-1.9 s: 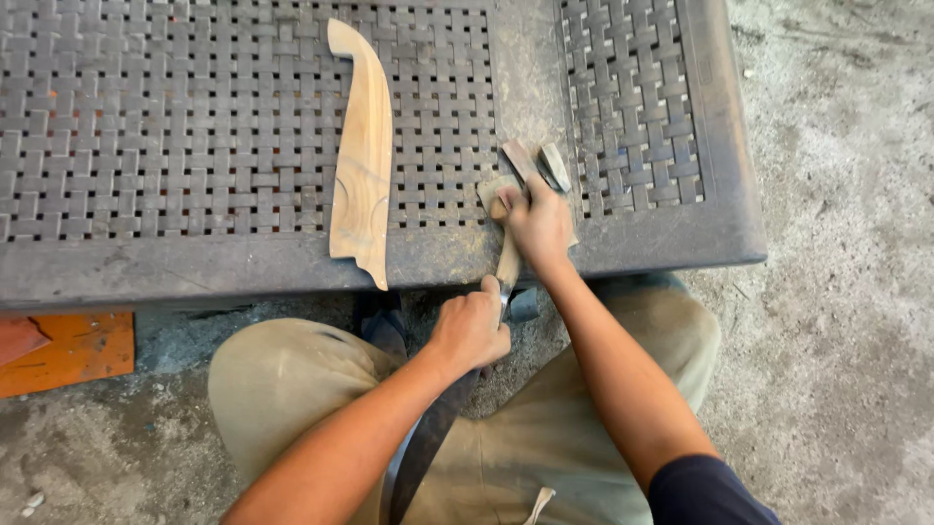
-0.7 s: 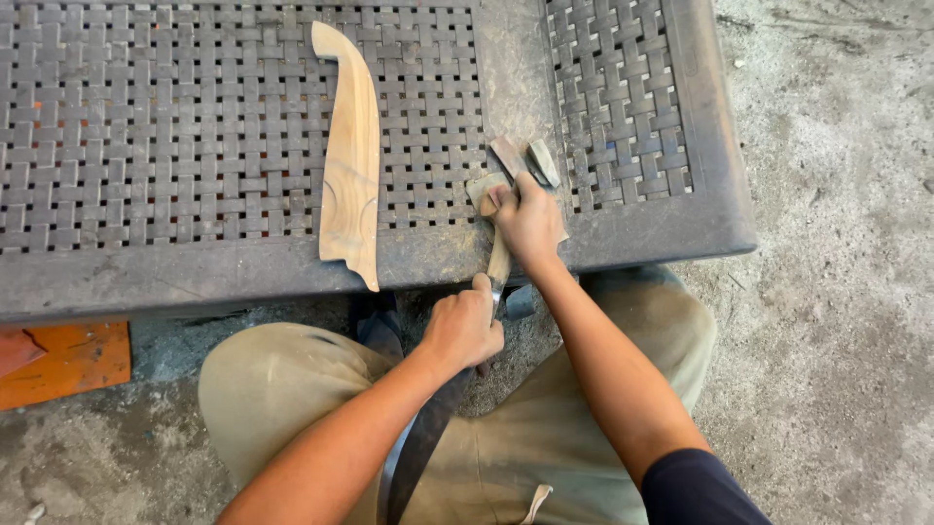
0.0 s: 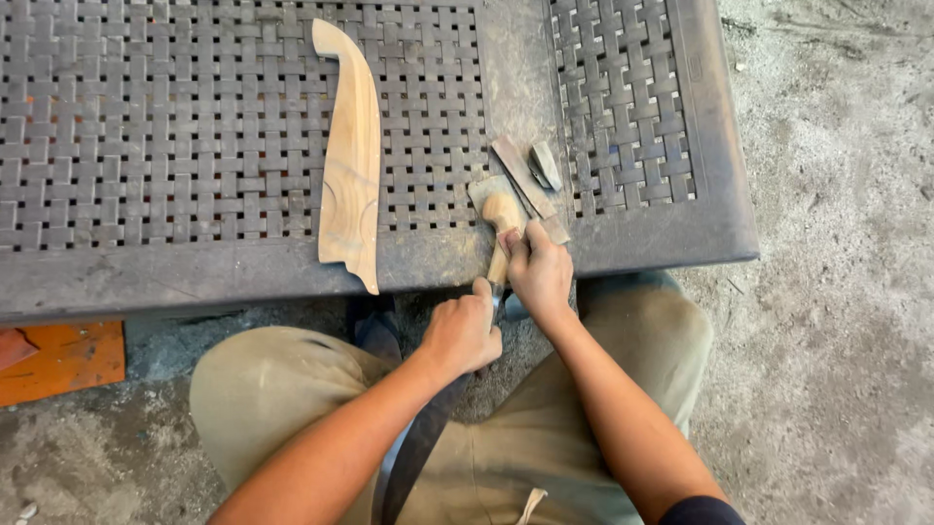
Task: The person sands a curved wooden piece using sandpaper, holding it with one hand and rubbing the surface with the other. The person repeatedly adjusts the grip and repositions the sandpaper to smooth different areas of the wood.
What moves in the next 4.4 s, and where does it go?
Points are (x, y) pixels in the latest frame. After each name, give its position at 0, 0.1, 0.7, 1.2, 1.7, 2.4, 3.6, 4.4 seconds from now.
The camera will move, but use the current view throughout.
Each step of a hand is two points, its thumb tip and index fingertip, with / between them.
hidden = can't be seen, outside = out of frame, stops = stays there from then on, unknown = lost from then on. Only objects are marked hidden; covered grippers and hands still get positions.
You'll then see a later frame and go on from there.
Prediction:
machete with curved wooden handle: (460, 362) (460, 368) (461, 368) (460, 374) (466, 372) stops
small folded pink sandpaper: (511, 241) (498, 206) (504, 213) (507, 220) (532, 240) (521, 213) (504, 219) (524, 197)
left hand: (489, 331)/(478, 304) (489, 330)/(477, 307) (489, 329)/(478, 305) (509, 323)/(480, 315) (499, 321)/(494, 319) (497, 312)/(490, 321) (495, 310)/(492, 308) (495, 313)/(489, 307)
right hand: (508, 225)/(524, 239) (503, 208)/(517, 220) (503, 202)/(518, 214) (510, 208)/(523, 219) (545, 234)/(554, 257) (525, 206)/(534, 218) (511, 229)/(522, 244) (526, 187)/(535, 194)

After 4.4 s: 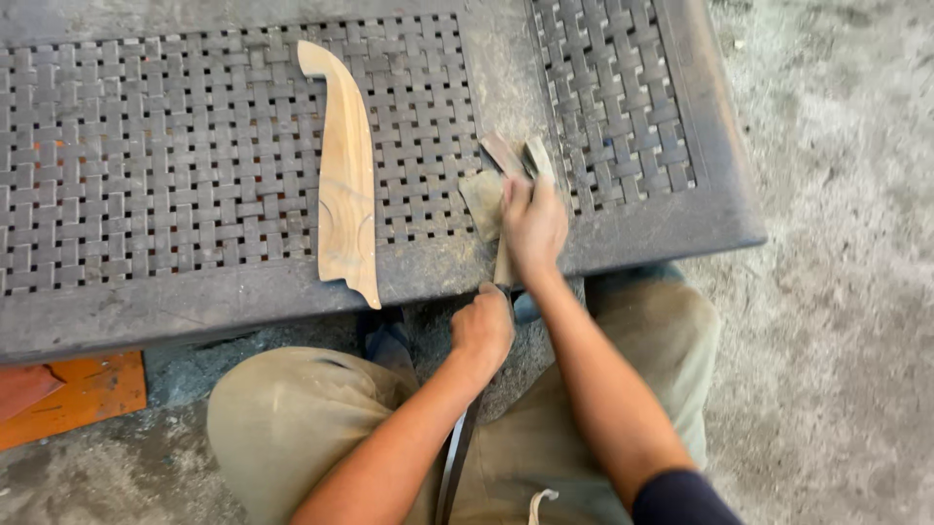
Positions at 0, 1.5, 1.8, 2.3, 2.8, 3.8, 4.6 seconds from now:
machete with curved wooden handle: (476, 372) (477, 365) (476, 367) (476, 370) (479, 366) (452, 345) (452, 366)
small folded pink sandpaper: (512, 191) (505, 196) (500, 222) (498, 192) (501, 177) (522, 214) (551, 257)
dusty square sandpaper sheet: (485, 201) (485, 201) (485, 201) (485, 201) (485, 201) (493, 208) (484, 237)
left hand: (494, 308)/(488, 303) (506, 297)/(492, 302) (493, 305)/(490, 303) (493, 304)/(488, 302) (494, 301)/(489, 299) (483, 271)/(471, 272) (474, 311)/(459, 296)
right hand: (512, 181)/(523, 187) (514, 177)/(525, 196) (509, 194)/(519, 208) (505, 187)/(515, 198) (508, 177)/(519, 193) (533, 205)/(541, 202) (562, 249)/(558, 241)

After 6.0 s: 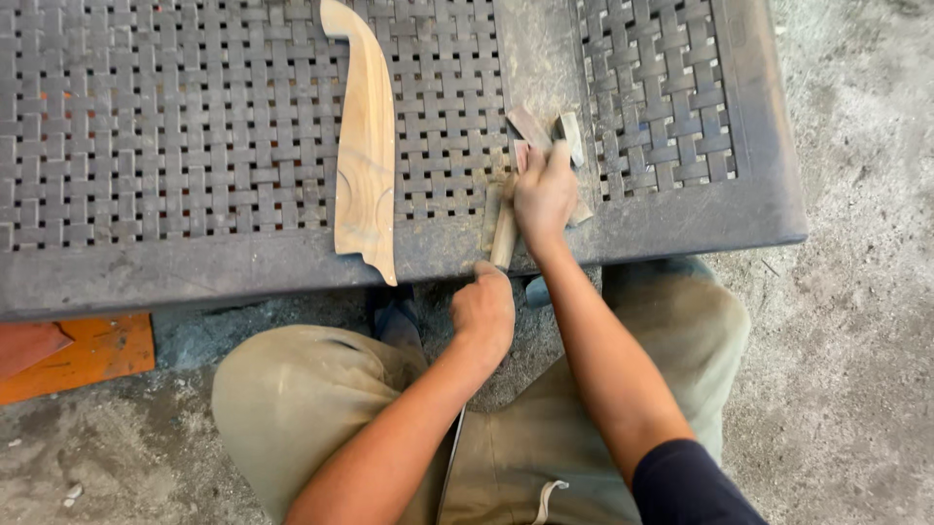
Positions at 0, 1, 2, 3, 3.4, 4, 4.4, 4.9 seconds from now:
small folded pink sandpaper: (521, 155) (521, 192) (601, 154) (518, 222) (518, 212) (517, 209) (523, 217) (556, 231)
left hand: (489, 292)/(483, 290) (489, 290)/(483, 290) (495, 293)/(483, 289) (481, 302)/(465, 290) (482, 305)/(467, 288) (483, 299)/(466, 281) (480, 294)/(460, 275) (484, 307)/(467, 285)
right hand: (529, 175)/(538, 192) (530, 179)/(537, 197) (616, 144)/(606, 158) (534, 205)/(534, 204) (523, 191)/(535, 201) (520, 187)/(533, 202) (525, 188)/(537, 204) (576, 234)/(581, 229)

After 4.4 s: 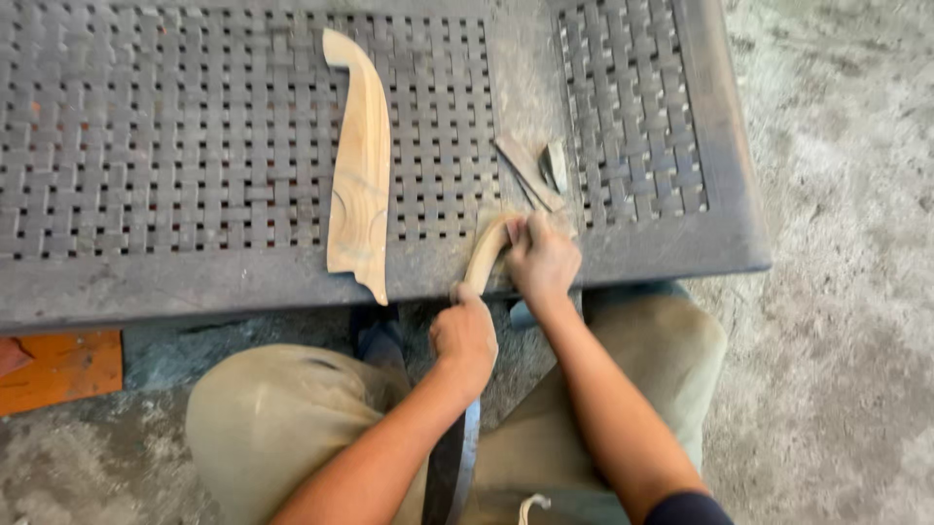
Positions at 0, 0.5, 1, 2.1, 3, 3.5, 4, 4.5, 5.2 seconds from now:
small folded pink sandpaper: (515, 230) (548, 244) (516, 224) (521, 243) (522, 228) (522, 204) (521, 218) (526, 239) (518, 218)
right hand: (516, 203)/(528, 218) (567, 246)/(572, 242) (519, 239)/(525, 214) (526, 229)/(523, 212) (534, 231)/(530, 215) (535, 222)/(530, 211) (535, 223)/(531, 209) (536, 220)/(532, 206) (530, 217)/(525, 203)

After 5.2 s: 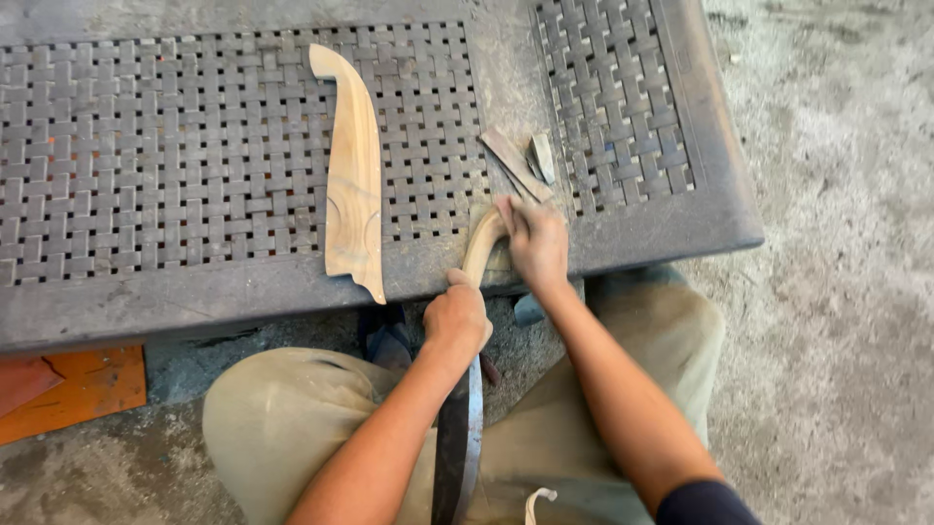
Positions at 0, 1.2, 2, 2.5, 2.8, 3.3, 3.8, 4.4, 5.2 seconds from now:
small folded pink sandpaper: (505, 214) (503, 212) (488, 234) (499, 235) (483, 221) (492, 236) (503, 223) (512, 236) (523, 238)
left hand: (474, 316)/(454, 286) (473, 309)/(458, 290) (477, 314)/(456, 285) (477, 314)/(459, 285) (477, 307)/(459, 285) (479, 313)/(455, 283) (492, 293)/(463, 291) (491, 279)/(466, 287) (492, 285)/(471, 285)
right hand: (517, 213)/(512, 199) (502, 218)/(505, 216) (499, 239)/(489, 218) (504, 250)/(498, 225) (502, 241)/(493, 219) (490, 234)/(494, 218) (501, 213)/(508, 210) (510, 205)/(521, 207) (530, 217)/(531, 216)

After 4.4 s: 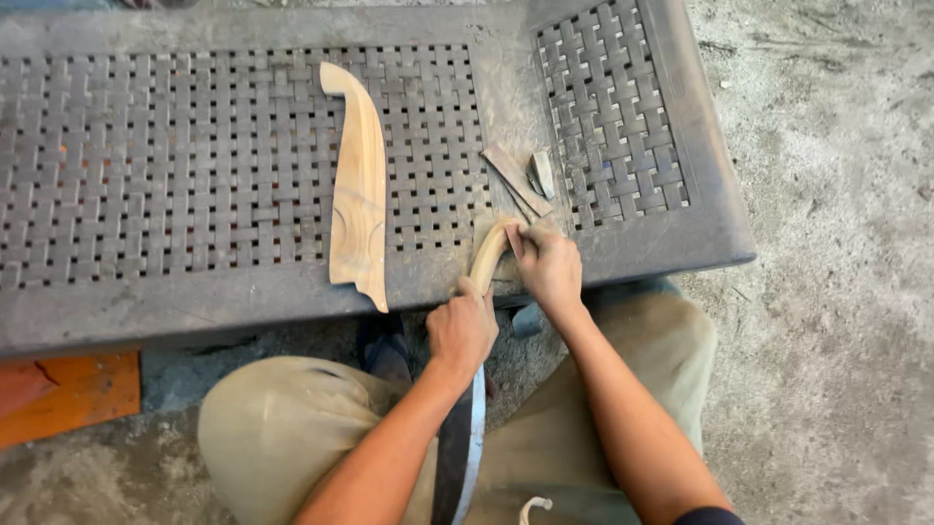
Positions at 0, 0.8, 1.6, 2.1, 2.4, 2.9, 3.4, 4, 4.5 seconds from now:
small folded pink sandpaper: (514, 239) (525, 241) (520, 228) (517, 226) (516, 215) (493, 228) (518, 201) (511, 198) (500, 227)
left hand: (493, 283)/(468, 291) (494, 289)/(473, 288) (484, 300)/(466, 287) (484, 298)/(467, 285) (484, 300)/(466, 289) (484, 296)/(466, 284) (489, 293)/(465, 287) (493, 282)/(466, 284) (491, 284)/(462, 284)
right hand: (511, 209)/(522, 211) (531, 221)/(533, 220) (522, 222)/(523, 225) (518, 215)/(521, 219) (516, 215)/(520, 215) (496, 225)/(495, 217) (517, 210)/(520, 215) (501, 207)/(511, 214) (497, 202)/(507, 209)

